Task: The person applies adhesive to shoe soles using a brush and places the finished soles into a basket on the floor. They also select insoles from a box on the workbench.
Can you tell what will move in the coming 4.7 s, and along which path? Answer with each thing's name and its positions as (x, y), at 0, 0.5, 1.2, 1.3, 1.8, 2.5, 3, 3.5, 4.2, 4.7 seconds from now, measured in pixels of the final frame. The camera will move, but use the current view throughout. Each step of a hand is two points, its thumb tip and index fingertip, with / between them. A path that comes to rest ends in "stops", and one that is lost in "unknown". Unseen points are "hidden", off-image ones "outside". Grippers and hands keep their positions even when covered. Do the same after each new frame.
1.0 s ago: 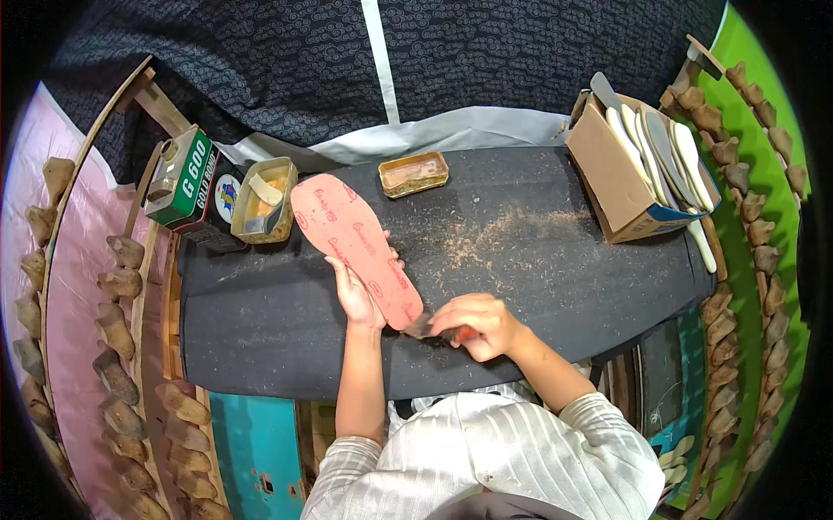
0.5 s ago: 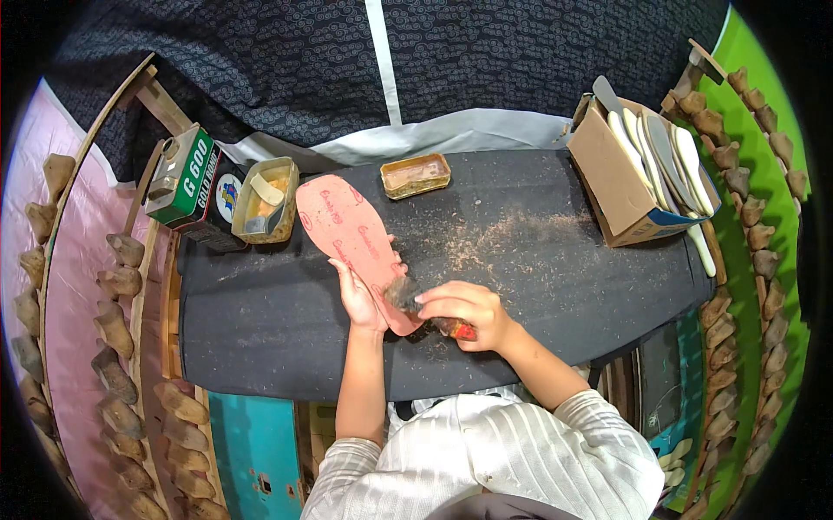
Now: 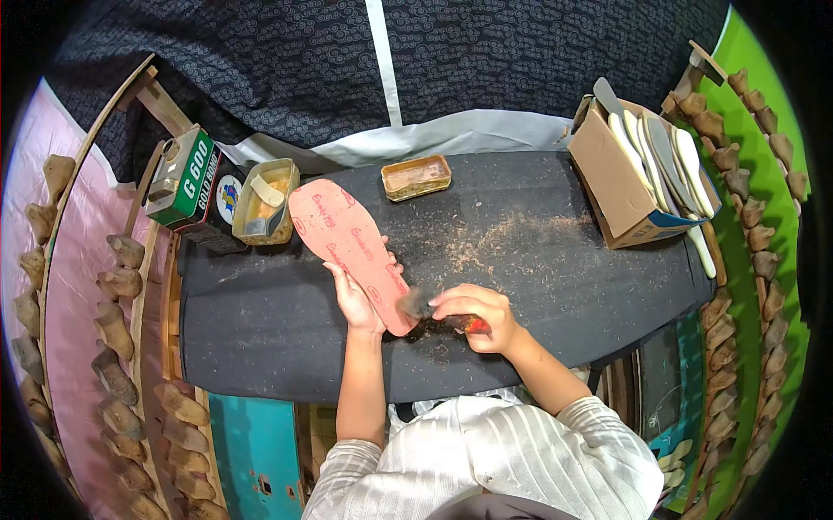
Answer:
pink insole with red lettering: (355, 256) (360, 255) (381, 254) (374, 255) (372, 254) (384, 255) (423, 330) (432, 487) outside outside
red-handled brush: (442, 315) (447, 326) (456, 161) (447, 164) (436, 179) (433, 182) (433, 182) (433, 182) hidden hidden
left hand: (323, 262)/(364, 232) (327, 262)/(370, 233) (349, 255)/(399, 237) (341, 257)/(390, 237) (339, 256)/(387, 236) (350, 255)/(398, 244) (413, 338)/(398, 315) (446, 491)/(418, 485) outside outside
right hand: (467, 323)/(442, 311) (467, 329)/(444, 321) (467, 166)/(462, 157) (452, 164)/(450, 158) (435, 186)/(440, 167) (441, 258)/(439, 241) (437, 322)/(427, 308) (442, 472)/(429, 464) outside outside

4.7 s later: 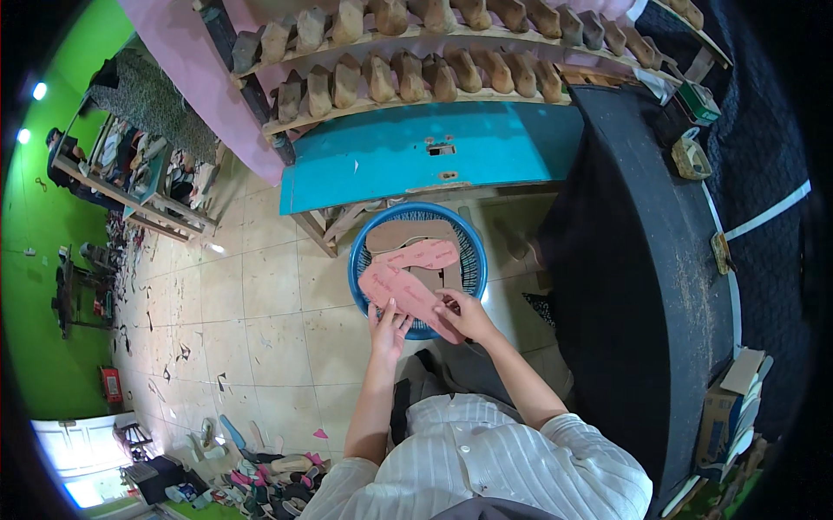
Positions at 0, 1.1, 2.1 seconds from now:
pink insole with red lettering: (411, 299) (414, 295) (442, 302)
left hand: (393, 300)/(383, 294) (400, 313)/(386, 312) (491, 325)/(489, 322)
right hand: (438, 316)/(440, 293) (447, 305)/(438, 278) (553, 375)/(560, 373)

